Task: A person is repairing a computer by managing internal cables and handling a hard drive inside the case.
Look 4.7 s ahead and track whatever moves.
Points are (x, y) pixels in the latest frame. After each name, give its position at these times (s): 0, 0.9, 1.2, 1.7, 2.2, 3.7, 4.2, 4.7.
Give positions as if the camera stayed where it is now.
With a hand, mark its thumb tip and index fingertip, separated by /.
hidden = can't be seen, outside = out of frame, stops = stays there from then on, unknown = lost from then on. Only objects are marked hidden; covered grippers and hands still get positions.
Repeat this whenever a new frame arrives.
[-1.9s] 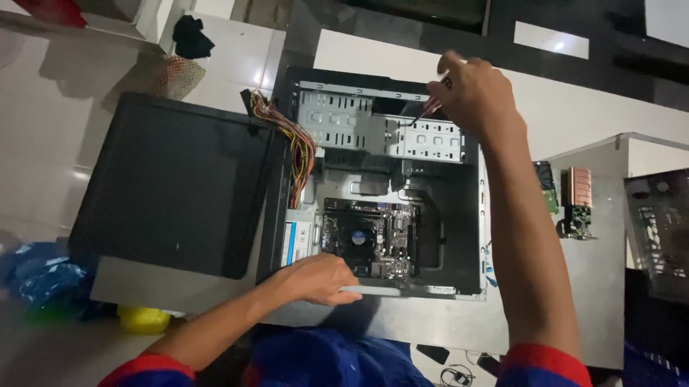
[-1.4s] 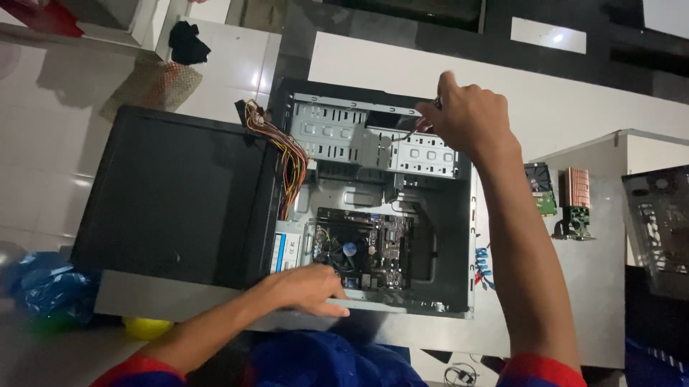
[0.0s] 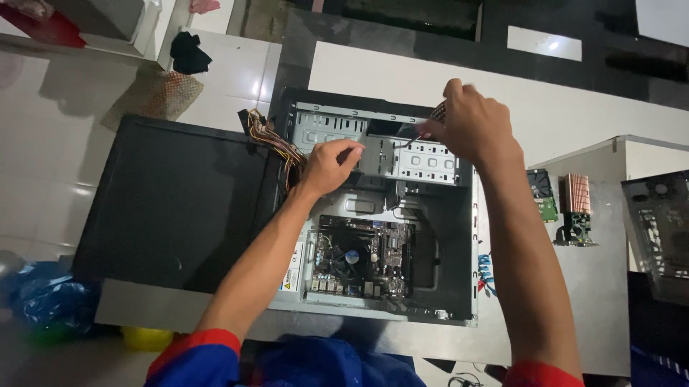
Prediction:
right hand: (426, 128)/(450, 101) (429, 112)/(448, 102) (424, 112)/(445, 102) (434, 129)/(435, 101) (424, 118)/(435, 104) (433, 111)/(444, 100) (431, 121)/(443, 104) (430, 118)/(445, 102)

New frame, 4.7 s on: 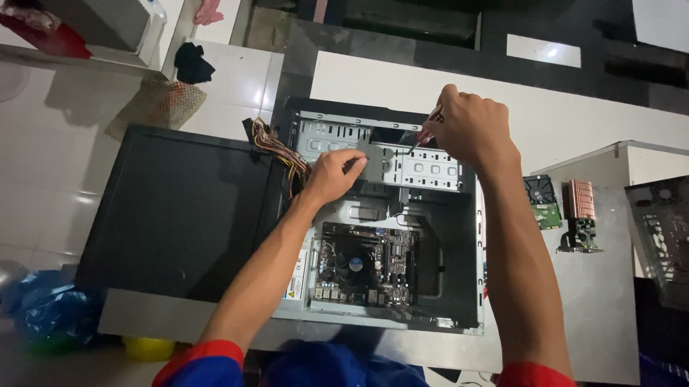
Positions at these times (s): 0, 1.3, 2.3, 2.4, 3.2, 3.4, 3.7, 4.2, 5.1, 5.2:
large red and black screwdriver: (427, 131) (428, 132) (431, 148) (435, 150) (545, 303) (525, 304) (540, 302) (534, 289) stops
right hand: (433, 127)/(448, 111) (428, 130)/(448, 114) (431, 151)/(451, 135) (439, 152)/(460, 135) (551, 290)/(530, 299) (509, 286)/(515, 291) (524, 288)/(531, 287) (523, 281)/(526, 284) stops

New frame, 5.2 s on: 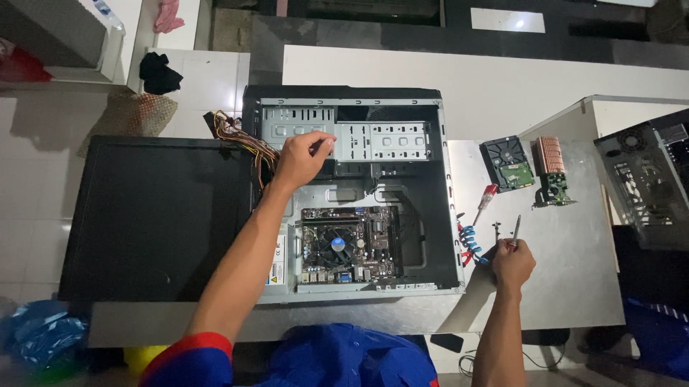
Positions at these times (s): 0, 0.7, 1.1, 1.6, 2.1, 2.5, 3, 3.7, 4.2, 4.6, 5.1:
large red and black screwdriver: (514, 244) (512, 242) (511, 241) (539, 219) (402, 189) (374, 184) (370, 187) (367, 178) (383, 176) (382, 176) (547, 253)
left hand: (329, 140)/(336, 140) (328, 139)/(335, 139) (329, 140)/(335, 139) (330, 140)/(336, 139) (357, 155)/(360, 152) (363, 164)/(366, 160) (337, 138)/(338, 125) (344, 144)/(346, 136) (362, 169)/(360, 167) (360, 169)/(360, 170) (354, 159)/(357, 163)
right hand: (503, 242)/(505, 243) (502, 241)/(505, 241) (501, 240)/(505, 240) (520, 209)/(526, 209) (390, 158)/(388, 164) (362, 167)/(362, 171) (367, 165)/(353, 166) (360, 174)/(354, 170) (360, 172)/(363, 162) (361, 172)/(363, 165) (525, 238)/(536, 246)

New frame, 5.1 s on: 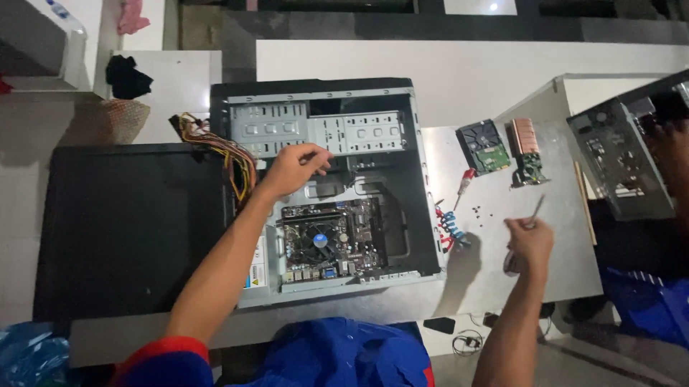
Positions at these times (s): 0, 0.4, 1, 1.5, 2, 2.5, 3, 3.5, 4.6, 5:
large red and black screwdriver: (525, 232) (508, 237) (507, 218) (518, 172) (361, 167) (357, 172) (357, 171) (357, 169) (508, 238) (524, 236)
left hand: (327, 154)/(331, 158) (328, 158)/(332, 160) (328, 156)/(332, 158) (324, 148)/(330, 143) (332, 151)/(337, 145) (330, 151)/(335, 154) (334, 157)/(337, 160) (334, 160)/(336, 162) (326, 153)/(332, 150) (326, 153)/(332, 150)
right hand: (503, 219)/(515, 226) (496, 228)/(499, 229) (494, 214)/(496, 214) (493, 165)/(499, 159) (338, 158)/(341, 154) (338, 159)/(336, 156) (335, 161)/(337, 156) (334, 161)/(336, 157) (494, 229)/(498, 226) (526, 221)/(526, 225)

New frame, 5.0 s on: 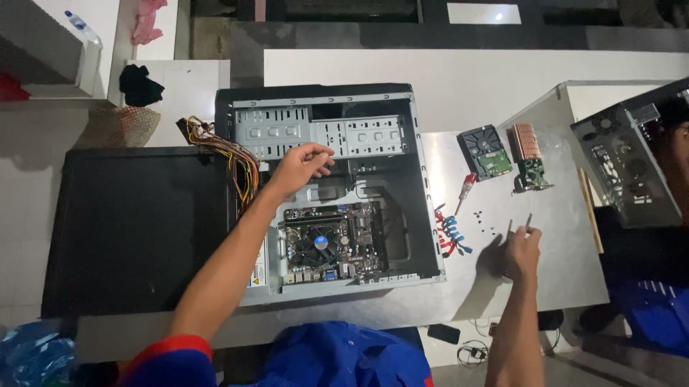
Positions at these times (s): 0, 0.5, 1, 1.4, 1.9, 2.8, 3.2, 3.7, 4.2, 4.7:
left hand: (326, 155)/(332, 153) (326, 154)/(332, 152) (321, 152)/(328, 149) (302, 140)/(304, 140) (310, 144)/(311, 134) (309, 156)/(311, 145) (123, 210)/(119, 205) (158, 228)/(140, 218) (256, 192)/(231, 139) (240, 189)/(223, 144)
right hand: (528, 227)/(528, 231) (518, 239)/(520, 229) (517, 233)/(522, 228) (522, 187)/(526, 185) (380, 136)/(375, 115) (346, 148)/(349, 121) (344, 150)/(348, 122) (358, 134)/(355, 121) (402, 140)/(413, 120) (395, 145)/(408, 123)

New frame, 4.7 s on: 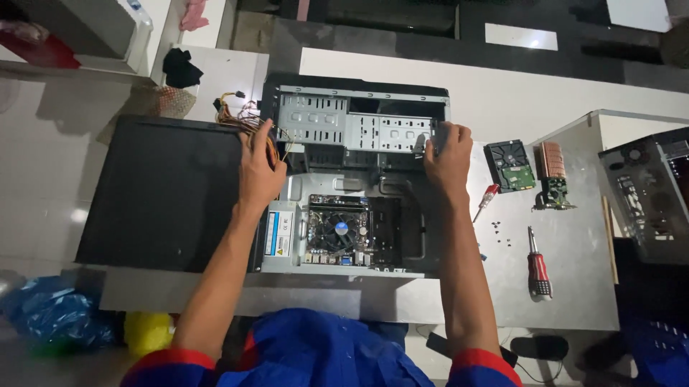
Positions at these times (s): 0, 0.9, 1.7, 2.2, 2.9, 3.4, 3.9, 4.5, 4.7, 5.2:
coiled blue SATA cable: (476, 217) (476, 217) (476, 217) (476, 217) (476, 217) (471, 227) (495, 204) (372, 137) (373, 143) (371, 150)
left hand: (278, 164)/(270, 119) (275, 145)/(252, 119) (263, 143)/(255, 125) (278, 140)/(258, 123) (281, 139)/(259, 124) (282, 141)/(258, 126) (283, 150)/(252, 126) (357, 151)/(357, 131) (360, 154)/(362, 148) (361, 162)/(368, 153)
right hand: (426, 143)/(442, 124) (430, 143)/(445, 125) (435, 138)/(450, 123) (436, 138)/(452, 122) (496, 133)/(487, 128) (468, 241)/(475, 235) (483, 222)/(500, 218) (370, 163)/(378, 144) (370, 168)/(375, 147) (372, 165)/(372, 157)

